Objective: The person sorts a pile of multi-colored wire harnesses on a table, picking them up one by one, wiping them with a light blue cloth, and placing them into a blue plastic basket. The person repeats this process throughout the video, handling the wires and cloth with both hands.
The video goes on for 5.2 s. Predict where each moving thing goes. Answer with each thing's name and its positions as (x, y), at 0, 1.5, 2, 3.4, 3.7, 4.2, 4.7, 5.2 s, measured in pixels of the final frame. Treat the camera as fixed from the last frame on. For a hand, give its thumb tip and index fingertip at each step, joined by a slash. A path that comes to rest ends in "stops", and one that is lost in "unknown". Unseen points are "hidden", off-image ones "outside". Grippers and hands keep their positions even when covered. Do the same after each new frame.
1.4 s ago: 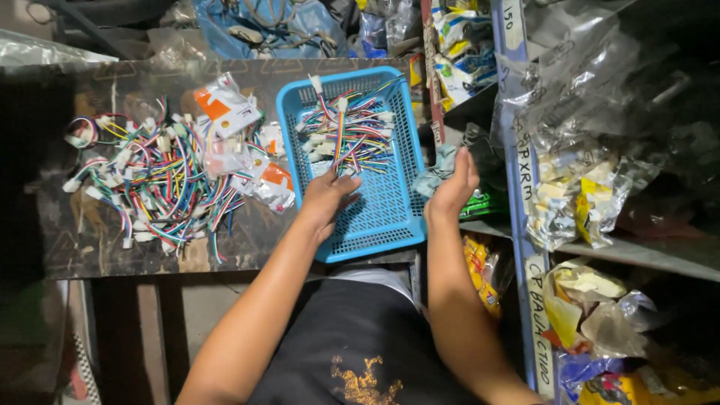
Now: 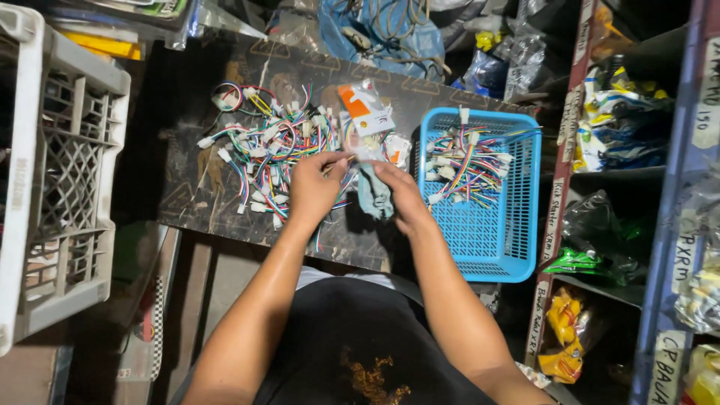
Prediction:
light blue cloth: (374, 191) (511, 203) (491, 227) (481, 231) (475, 216) (472, 214) (472, 221) (480, 219)
multi-colored wire harness with white connectors: (347, 164) (462, 195) (484, 190) (474, 188) (468, 175) (465, 172) (471, 169) (474, 168)
left hand: (343, 166)/(349, 159) (460, 172)/(450, 158) (476, 174)/(466, 153) (471, 188)/(470, 184) (461, 180)/(459, 178) (458, 174)/(454, 172) (459, 168)/(458, 170) (474, 177)/(469, 173)
right hand: (377, 167)/(370, 161) (516, 182)/(506, 163) (483, 200)/(481, 199) (479, 203)/(475, 199) (471, 191)/(469, 193) (463, 190)/(462, 197) (474, 192)/(467, 192) (473, 194)/(470, 191)

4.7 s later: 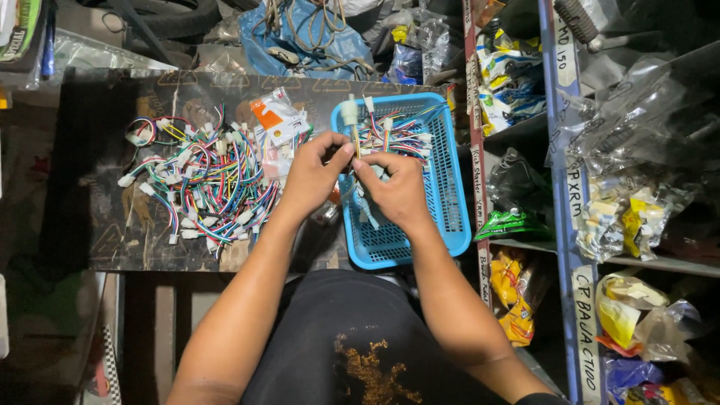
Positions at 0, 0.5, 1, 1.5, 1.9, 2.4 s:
light blue cloth: (366, 196) (379, 193) (372, 148) (363, 161) (359, 174) (365, 174)
multi-colored wire harness with white connectors: (357, 146) (361, 146) (361, 144) (354, 150) (334, 142) (346, 141)
left hand: (348, 148)/(351, 151) (362, 153)/(359, 151) (357, 152)/(360, 149) (354, 132)/(353, 137) (306, 98)/(321, 108) (340, 120)/(344, 125)
right hand: (360, 167)/(354, 168) (365, 171)/(364, 168) (377, 146)/(368, 143) (355, 158)/(357, 168) (349, 171)/(357, 185) (356, 165)/(363, 179)

